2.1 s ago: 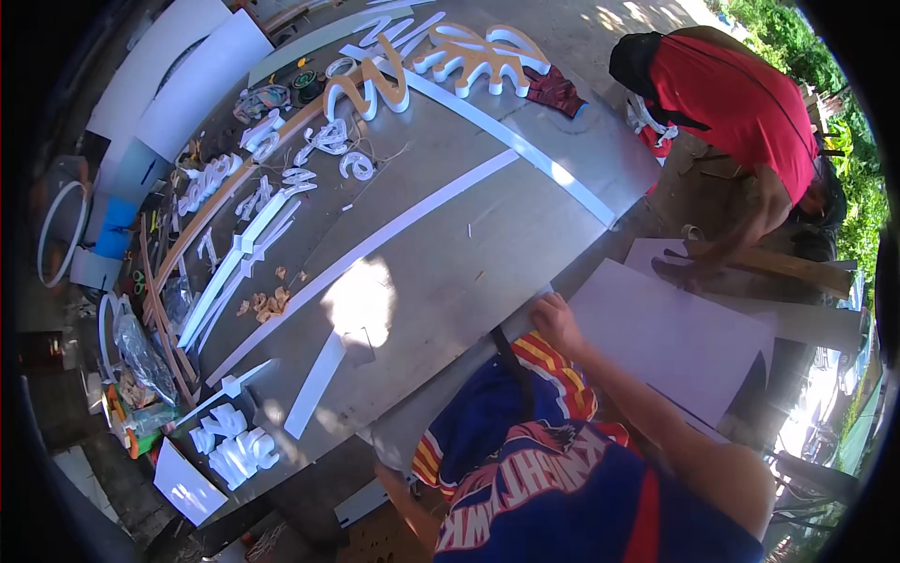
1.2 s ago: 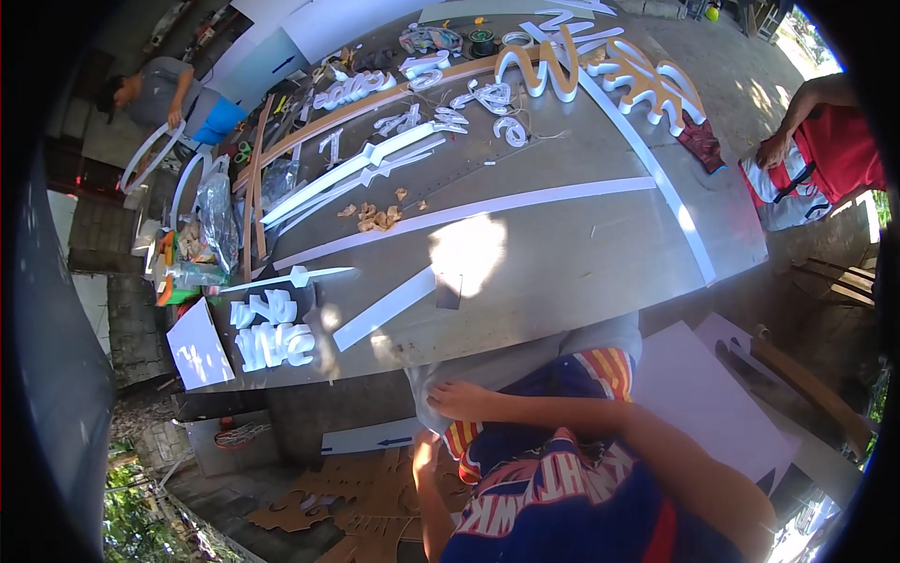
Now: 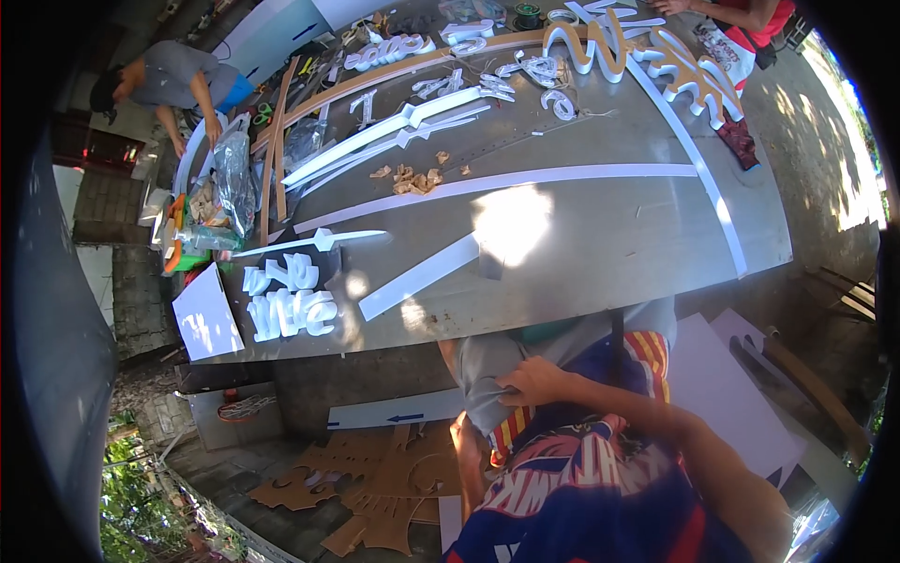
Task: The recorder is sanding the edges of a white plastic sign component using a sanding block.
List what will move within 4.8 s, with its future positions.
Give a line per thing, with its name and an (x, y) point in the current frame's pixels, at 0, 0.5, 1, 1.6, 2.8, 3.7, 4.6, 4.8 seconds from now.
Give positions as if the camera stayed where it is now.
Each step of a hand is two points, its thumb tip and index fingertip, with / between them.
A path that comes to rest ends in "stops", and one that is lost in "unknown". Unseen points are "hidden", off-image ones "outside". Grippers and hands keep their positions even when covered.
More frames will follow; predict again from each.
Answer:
left hand: (466, 406)/(476, 400) (464, 423)/(476, 410) (457, 421)/(474, 410) (442, 409)/(460, 402) (437, 390)/(455, 397) (457, 377)/(448, 376) (488, 188)/(490, 181) (462, 130)/(458, 127)
right hand: (503, 403)/(507, 388) (503, 397)/(507, 383) (499, 398)/(503, 381) (499, 396)/(505, 380) (496, 392)/(493, 374) (496, 390)/(498, 375) (546, 224)/(551, 229) (544, 221)/(552, 230)

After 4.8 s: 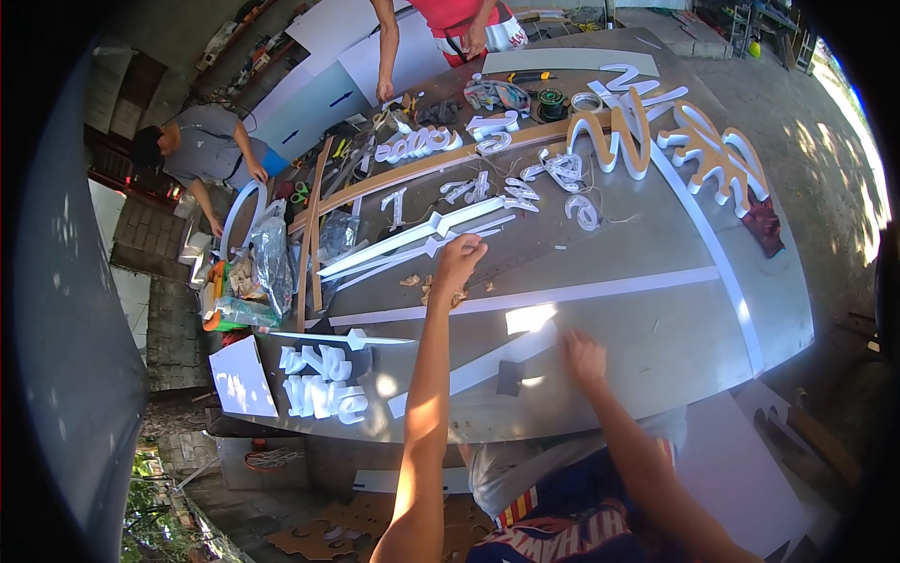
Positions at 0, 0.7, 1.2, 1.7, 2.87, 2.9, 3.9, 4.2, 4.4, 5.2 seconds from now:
long white pointed sign piece with diamond center: (437, 224) (454, 228) (445, 242) (453, 257) (452, 168) (419, 168) (569, 363) (568, 371) (572, 379) (528, 414)
brown backing paper strip: hidden hidden hidden hidden (443, 220) (421, 203) (577, 374) (575, 383) (575, 391) (554, 393)
left hand: (486, 247)/(483, 241) (463, 224)/(466, 213) (474, 227)/(468, 233) (495, 237)/(469, 253) (415, 60)/(466, 142) (302, 53)/(400, 128) (399, 370)/(413, 373) (419, 371)/(434, 373) (420, 378)/(437, 378) (347, 503)/(317, 489)
right hand: (564, 336)/(571, 344) (564, 343)/(569, 346) (563, 341)/(570, 346) (561, 341)/(568, 345) (562, 333)/(569, 338) (562, 333)/(568, 339) (735, 364)/(753, 333) (730, 373)/(753, 359) (736, 366)/(750, 361) (747, 299)/(745, 292)

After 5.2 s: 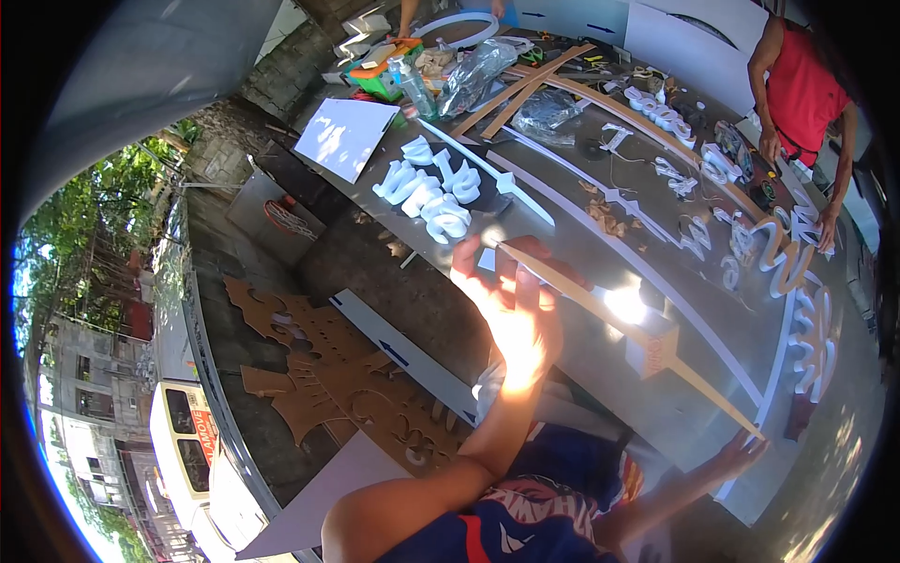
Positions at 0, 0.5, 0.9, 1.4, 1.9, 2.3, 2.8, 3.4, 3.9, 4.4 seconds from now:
long white pointed sign piece with diamond center: (650, 345) (664, 371) (668, 380) (660, 380) (659, 379) (656, 374) stops
brown backing paper strip: (658, 352) (679, 384) (684, 407) (679, 416) (678, 416) (678, 413) (674, 413) stops
left hand: (525, 269)/(479, 234) (533, 318)/(468, 279) (601, 337)/(525, 288) (606, 347)/(529, 303) (608, 338)/(543, 304) (606, 337)/(549, 306) (595, 338)/(530, 308) (586, 345)/(512, 316) (585, 345)/(515, 315) (570, 333)/(499, 305)
right hand: (762, 438)/(761, 435) (761, 439)/(761, 433) (758, 458)/(753, 448) (749, 467)/(748, 452) stops

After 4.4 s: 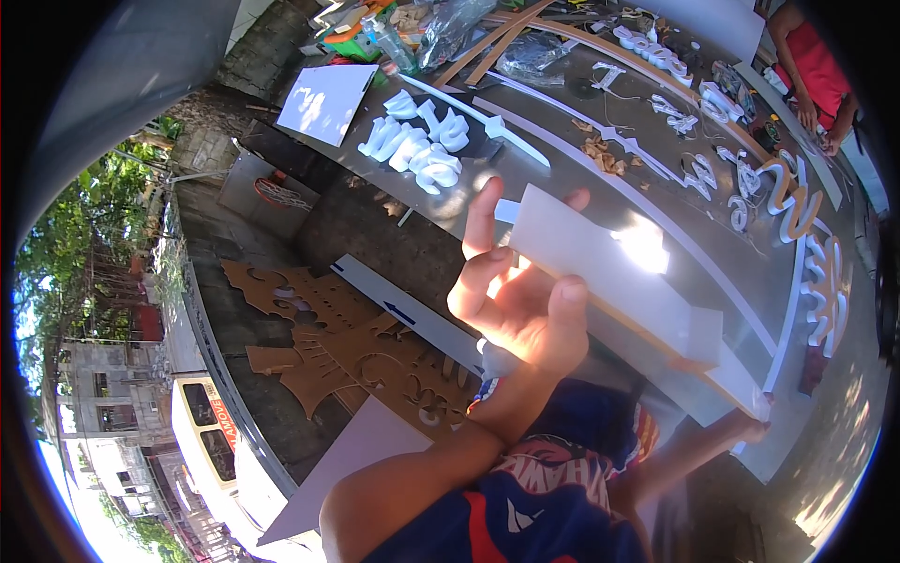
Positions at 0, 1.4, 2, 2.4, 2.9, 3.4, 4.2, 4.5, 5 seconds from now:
long white pointed sign piece with diamond center: (661, 315) (659, 311) (661, 310) (661, 309) (661, 306) (662, 303) (663, 300) stops
left hand: (568, 270)/(478, 241) (568, 268)/(488, 241) (587, 272)/(523, 241) (584, 275)/(503, 241) (581, 266)/(514, 241) (579, 267)/(512, 228) (581, 266)/(512, 227) (584, 258)/(522, 222) (612, 254)/(512, 188)

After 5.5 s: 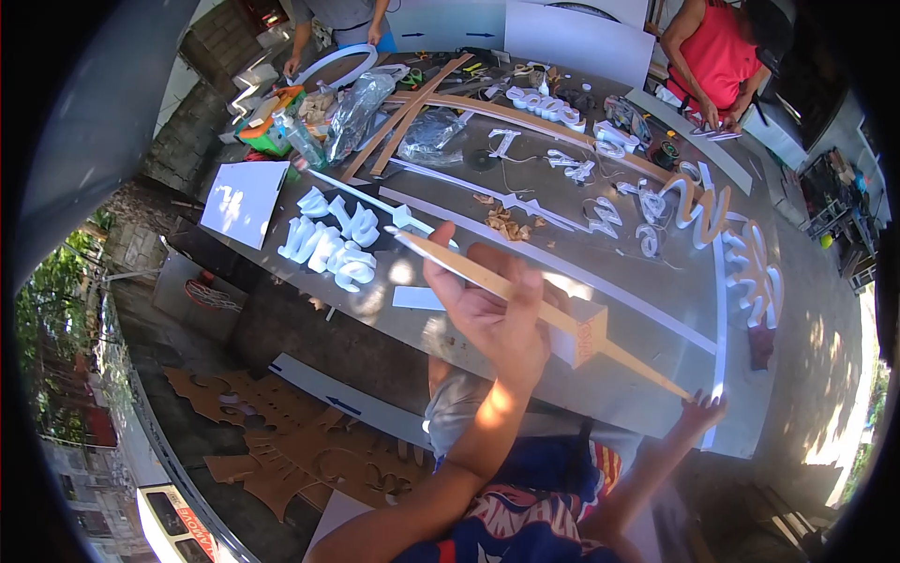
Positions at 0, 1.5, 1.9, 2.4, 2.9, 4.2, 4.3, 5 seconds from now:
long white pointed sign piece with diamond center: (579, 332) (681, 382) (677, 385) (669, 376) (675, 383) (647, 356) (645, 371) (583, 384)
brown backing paper strip: (592, 336) (700, 414) (695, 420) (690, 406) (695, 412) (662, 388) (660, 409) (614, 405)
left hand: (535, 278)/(442, 232) (692, 453)/(680, 338) (681, 466)/(670, 347) (685, 440)/(666, 333) (690, 454)/(665, 339) (661, 440)/(640, 312) (630, 419)/(626, 315) (533, 326)/(544, 272)
right hand: (727, 396)/(718, 395) (739, 356)/(738, 356) (730, 345)/(736, 348) (728, 340)/(727, 353) (720, 350)/(734, 347) (688, 338)/(691, 327) (684, 339)/(687, 329) (658, 424)/(668, 413)

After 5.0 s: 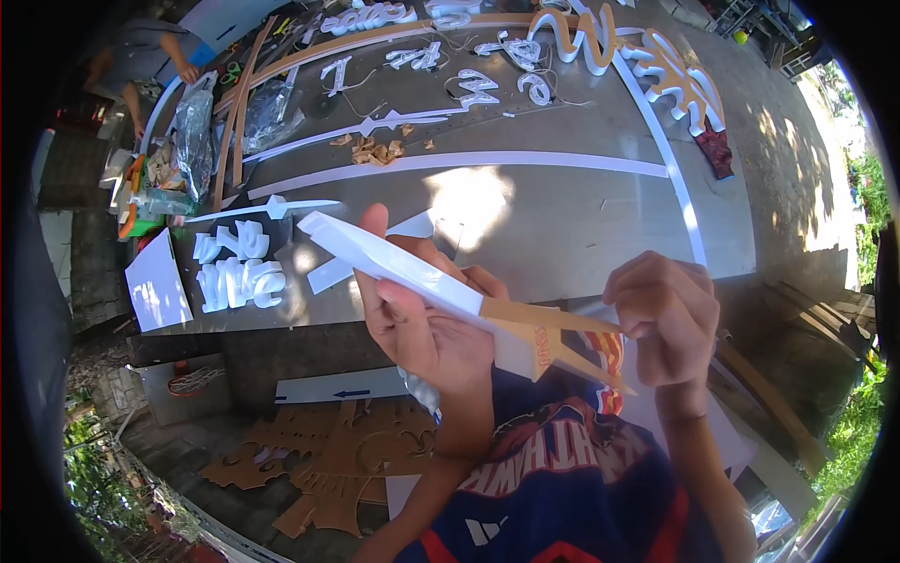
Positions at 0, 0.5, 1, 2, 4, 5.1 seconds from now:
long white pointed sign piece with diamond center: (485, 321) (465, 340) (436, 362) (424, 335) (372, 333) (206, 334)
brown backing paper strip: (546, 324) (543, 350) (541, 358) (536, 351) (460, 349) (504, 303)
left hand: (374, 291)/(366, 210) (306, 297)/(299, 223) (294, 323)/(275, 245) (268, 298)/(263, 241) (243, 311)/(229, 272) (165, 337)/(166, 319)
right hand: (619, 322)/(624, 310) (643, 362)/(661, 353) (656, 346)/(674, 353) (636, 362)/(653, 353) (490, 364)/(507, 353) (675, 276)/(684, 273)

